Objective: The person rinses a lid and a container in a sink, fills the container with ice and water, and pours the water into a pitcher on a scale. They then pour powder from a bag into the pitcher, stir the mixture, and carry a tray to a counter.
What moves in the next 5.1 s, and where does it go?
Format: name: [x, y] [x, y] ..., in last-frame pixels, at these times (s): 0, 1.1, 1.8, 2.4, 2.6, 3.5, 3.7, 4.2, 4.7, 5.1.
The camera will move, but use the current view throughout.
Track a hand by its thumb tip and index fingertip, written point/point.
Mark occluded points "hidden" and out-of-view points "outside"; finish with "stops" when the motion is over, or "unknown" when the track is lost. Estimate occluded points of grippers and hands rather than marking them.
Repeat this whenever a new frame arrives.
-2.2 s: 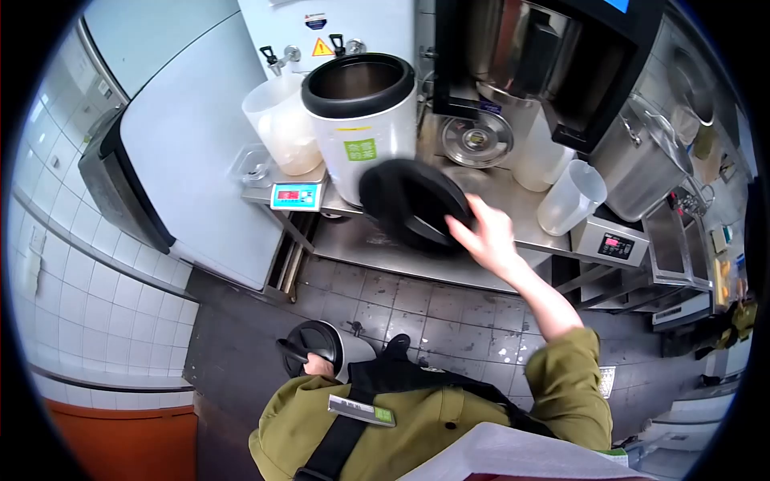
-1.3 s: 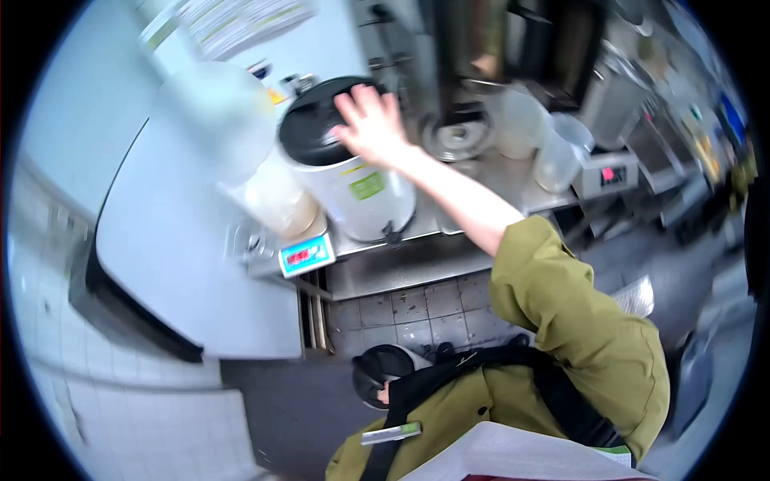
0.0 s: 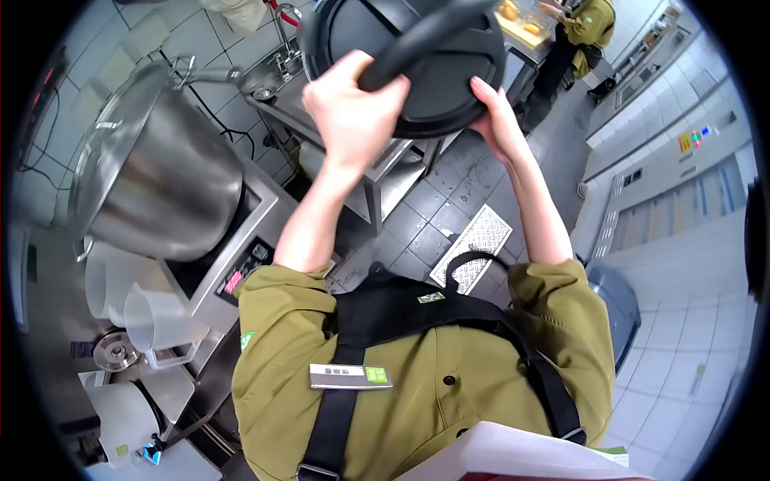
white insulated bucket with black rim: [391, 72] [347, 70] [350, 46] [350, 46] [343, 55] [337, 59] [339, 65] [330, 59] [340, 34] [385, 5]
round black bucket lid with handle: [409, 54] [334, 74] [315, 78] [310, 64] [297, 64] [62, 232] [82, 212] [88, 189] stops
left hand: [398, 76]/[383, 71] [310, 76]/[294, 87] [293, 68]/[286, 74] [296, 42]/[283, 43] [282, 42]/[267, 42] [43, 288]/[39, 321] [57, 253]/[49, 278] unknown
right hand: [477, 80]/[473, 72] [346, 64]/[344, 55] [308, 45]/[307, 38] [334, 39]/[331, 38] [346, 56]/[336, 50] [318, 90]/[314, 84] [321, 68]/[325, 81] [343, 96]/[331, 82] [337, 54]/[335, 47] outside

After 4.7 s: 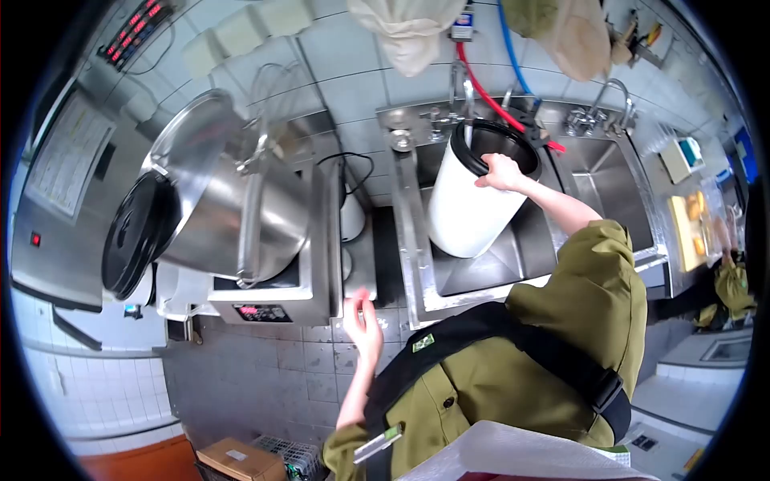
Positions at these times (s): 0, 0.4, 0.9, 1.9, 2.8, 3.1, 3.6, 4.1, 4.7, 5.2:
white insulated bucket with black rim: [481, 190] [568, 178] [582, 187] [545, 212] outside [145, 433] [115, 376] [110, 358] [107, 352] [132, 360]
large translucent plastic pitcher: hidden hidden hidden hidden [100, 292] [100, 292] [97, 283] [95, 330] [138, 335] [134, 352]
left hand: [367, 299]/[367, 290] [461, 128]/[473, 121] [491, 156]/[495, 171] [440, 273]/[469, 264] [207, 466]/[221, 456] [183, 431]/[185, 428] [140, 385]/[142, 384] [128, 363]/[131, 362] [127, 356]/[129, 357] [147, 354]/[149, 350]
right hand: [482, 183]/[488, 168] [626, 173]/[623, 171] [643, 168]/[636, 174] [646, 217]/[640, 195] [220, 460]/[212, 460] [173, 429]/[169, 428] [89, 290]/[93, 285] [85, 338]/[85, 332] [127, 360]/[128, 357] [121, 365]/[126, 366]

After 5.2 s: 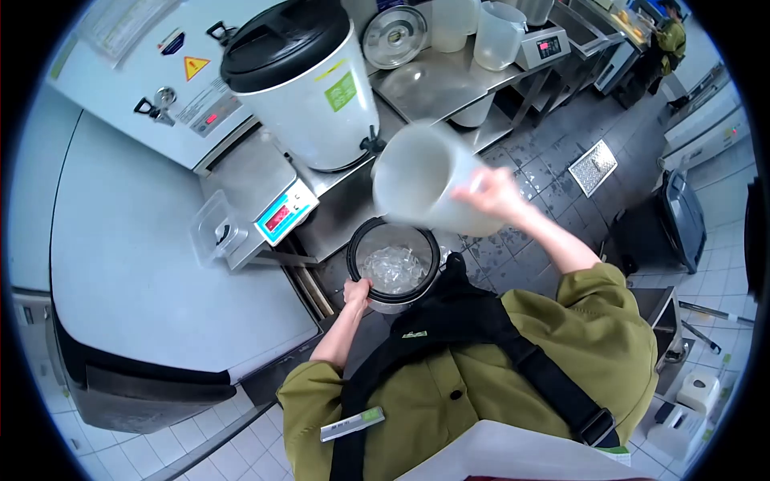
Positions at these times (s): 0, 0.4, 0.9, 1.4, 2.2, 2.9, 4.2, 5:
white insulated bucket with black rim: [393, 262] [433, 173] [441, 141] [440, 140] [461, 125] stops
round black bucket lid with handle: hidden hidden hidden hidden outside [459, 138] hidden hidden
large translucent plastic pitcher: [436, 180] [465, 57] [449, 33] stops
left hand: [369, 282]/[360, 280] [392, 220]/[387, 223] [401, 170]/[398, 174] [384, 160]/[380, 168] [428, 240]/[426, 242] [433, 257]/[430, 262] outside outside
right hand: [457, 193]/[467, 188] [491, 34]/[495, 42] [530, 106]/[532, 102] [549, 135]/[556, 131] outside [484, 129]/[479, 138] [588, 145]/[590, 150] [585, 126]/[585, 128]

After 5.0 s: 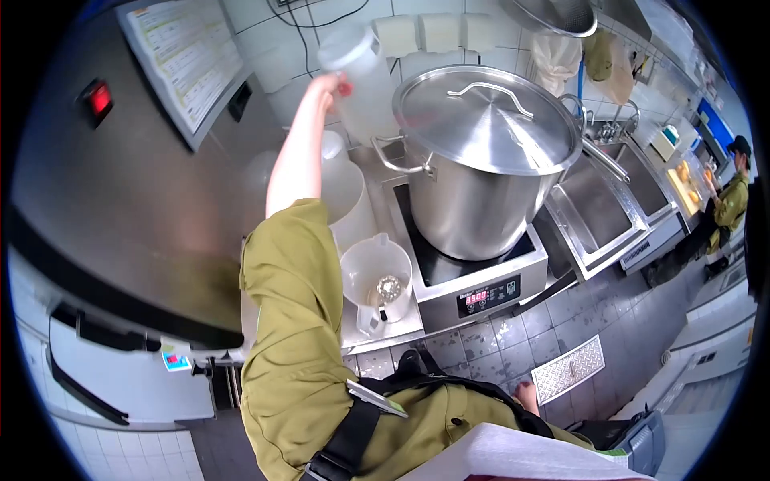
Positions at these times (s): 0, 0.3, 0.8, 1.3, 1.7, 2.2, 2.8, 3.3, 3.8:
clear plastic measuring pitcher: [365, 99] [333, 113] [361, 443] [319, 452] [305, 435] [304, 446] [306, 416] [288, 431] [281, 440]
white round pitcher lid: [348, 48] [351, 75] outside [304, 225] [297, 203] [298, 146] [259, 180] stops
small clear plastic pitcher: [378, 280] [378, 280] [378, 280] [378, 280] [378, 280] [378, 280] [378, 280] [380, 277] [334, 81]
left hand: [346, 74]/[350, 85] [267, 37]/[274, 56] [332, 475]/[329, 469] [312, 468]/[314, 472] [301, 448]/[303, 453] [298, 455]/[302, 460] [297, 425]/[300, 429] [279, 434]/[281, 437] [263, 441]/[271, 445]
right hand: [517, 385]/[517, 384] [586, 282]/[605, 261] [437, 339]/[435, 300] [310, 207]/[310, 190] [311, 182]/[317, 163] [304, 149]/[305, 132] [374, 325]/[383, 293] [396, 302]/[403, 281] [311, 33]/[328, 27]

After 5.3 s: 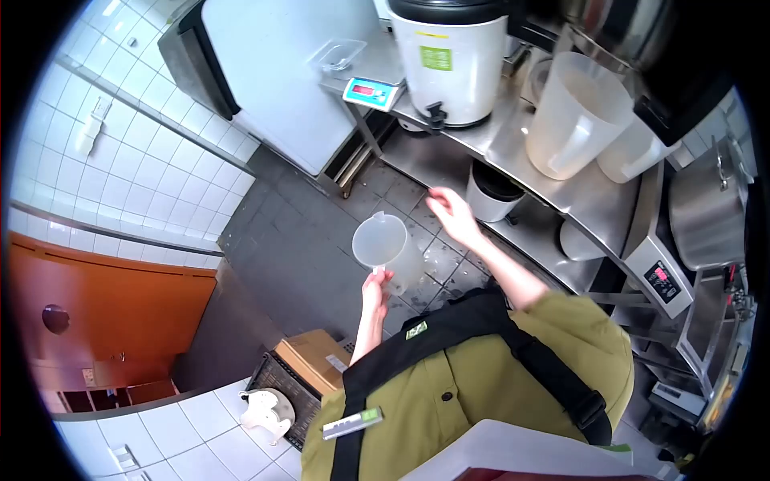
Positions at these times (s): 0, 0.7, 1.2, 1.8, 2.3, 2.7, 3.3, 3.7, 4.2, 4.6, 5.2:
clear plastic measuring pitcher: [387, 250] [263, 232] [282, 163] [513, 269] [729, 332] hidden hidden hidden [745, 303] [741, 299] [737, 316]
digital scale with blue panel: [375, 76] [359, 60] [321, 89] [569, 402] [681, 445] hidden hidden hidden hidden hidden hidden
left hand: [381, 269]/[387, 272] [266, 244]/[271, 244] [271, 172]/[274, 176] [486, 249]/[479, 256] [719, 321]/[716, 327] [743, 320]/[741, 322] unknown
right hand: [430, 203]/[433, 192] [379, 70]/[378, 76] [353, 111]/[351, 114] [524, 436]/[528, 424] [650, 472]/[652, 464] unknown

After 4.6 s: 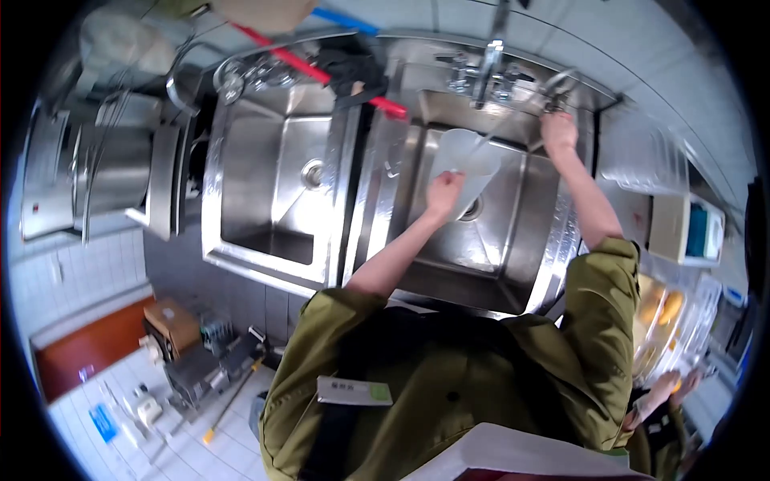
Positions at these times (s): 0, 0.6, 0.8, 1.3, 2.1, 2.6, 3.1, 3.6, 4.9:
clear plastic measuring pitcher: [464, 171] [470, 212] [461, 221] [471, 197] [471, 420] outside [628, 470] [690, 413] [706, 385]
digital scale with blue panel: [612, 350] [612, 350] [583, 363] [562, 374] outside outside outside [673, 419] [692, 397]
left hand: [467, 179]/[461, 189] [452, 161]/[460, 175] [417, 180]/[415, 183] [411, 210]/[403, 207] [497, 425]/[485, 435] outside [626, 477]/[622, 476] [687, 425]/[685, 423] [682, 409]/[684, 407]
right hand: [546, 118]/[553, 123] [567, 222]/[564, 209] [540, 377]/[521, 383] [537, 379]/[536, 363] [466, 474]/[473, 464] outside [586, 477]/[588, 473] [665, 410]/[667, 404] [679, 401]/[684, 390]

